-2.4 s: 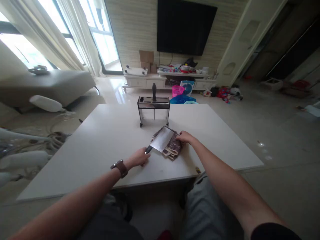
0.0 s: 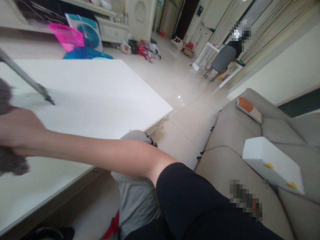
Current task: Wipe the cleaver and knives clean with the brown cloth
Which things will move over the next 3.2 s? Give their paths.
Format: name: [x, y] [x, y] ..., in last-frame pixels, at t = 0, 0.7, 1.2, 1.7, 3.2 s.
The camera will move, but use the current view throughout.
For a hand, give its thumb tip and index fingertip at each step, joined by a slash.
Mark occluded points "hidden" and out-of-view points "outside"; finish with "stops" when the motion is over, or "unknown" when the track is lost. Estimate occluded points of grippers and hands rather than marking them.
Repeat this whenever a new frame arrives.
brown patterned cloth: hidden [1, 104] [20, 78] [9, 185] [29, 82]

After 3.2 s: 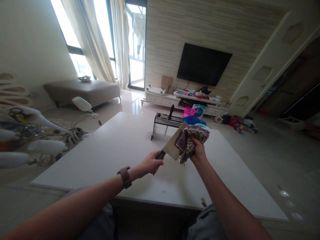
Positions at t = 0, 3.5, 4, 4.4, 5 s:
steel cleaver with black handle: [173, 146] [174, 160] [158, 135] [164, 132] [154, 140]
brown patterned cloth: [191, 140] [162, 149] [144, 135] [144, 137] [144, 140]
left hand: [164, 164]/[162, 159] [166, 152]/[168, 151] [143, 132]/[151, 132] unknown
right hand: [190, 136]/[191, 134] [168, 146]/[166, 146] [164, 153]/[167, 157] [170, 148]/[171, 152] [155, 160]/[158, 163]

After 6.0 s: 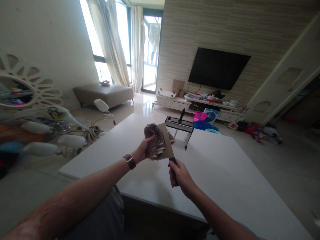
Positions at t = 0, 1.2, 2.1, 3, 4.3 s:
steel cleaver with black handle: [166, 145] [172, 140] [170, 137] [160, 144] [163, 157]
brown patterned cloth: [155, 141] [162, 147] [163, 148] [140, 130] [144, 144]
left hand: [156, 136]/[161, 136] [166, 144]/[164, 140] [167, 146]/[167, 144] [145, 129]/[146, 126] [149, 145]/[150, 139]
right hand: [168, 160]/[170, 166] [171, 156]/[172, 162] [173, 156]/[171, 163] [173, 157]/[171, 165] [176, 161]/[176, 170]

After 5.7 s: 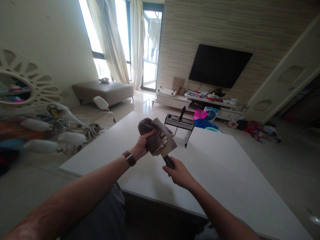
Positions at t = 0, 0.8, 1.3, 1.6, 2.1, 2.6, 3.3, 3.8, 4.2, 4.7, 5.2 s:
steel cleaver with black handle: [168, 142] [168, 141] [165, 141] [172, 136] [166, 139] [171, 135] [171, 136] [168, 140] [174, 136] stops
brown patterned cloth: [153, 137] [155, 139] [145, 132] [163, 146] [149, 133] [160, 144] [158, 137] [152, 136] [165, 148] stops
left hand: [155, 131]/[159, 130] [158, 136]/[160, 134] [148, 128]/[153, 127] [166, 144]/[167, 140] [154, 132]/[154, 129] [164, 142]/[166, 138] [162, 137]/[160, 131] [156, 134]/[158, 133] [169, 149]/[168, 142] stops
right hand: [164, 167]/[168, 168] [165, 165]/[168, 168] [164, 164]/[168, 169] [166, 163]/[166, 166] [165, 163]/[168, 168] [166, 163]/[167, 166] [168, 160]/[171, 165] [167, 163]/[170, 167] [169, 164]/[170, 165] stops

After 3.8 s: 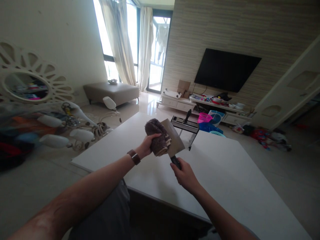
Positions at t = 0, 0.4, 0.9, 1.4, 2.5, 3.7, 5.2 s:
steel cleaver with black handle: [174, 141] [179, 138] stops
brown patterned cloth: [158, 137] [170, 149] stops
left hand: [162, 136]/[163, 134] [174, 150]/[173, 143] stops

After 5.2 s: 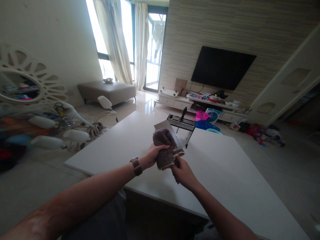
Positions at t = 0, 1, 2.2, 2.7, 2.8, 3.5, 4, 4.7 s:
brown patterned cloth: [165, 148] [165, 148] [165, 149] [165, 149] [165, 149] [165, 149] [161, 141] [161, 144]
left hand: [170, 147]/[169, 143] [170, 147]/[168, 143] [170, 147]/[168, 143] [170, 147]/[169, 143] [170, 147]/[168, 143] [170, 148]/[168, 143] [165, 139]/[163, 136] [165, 140]/[167, 139]

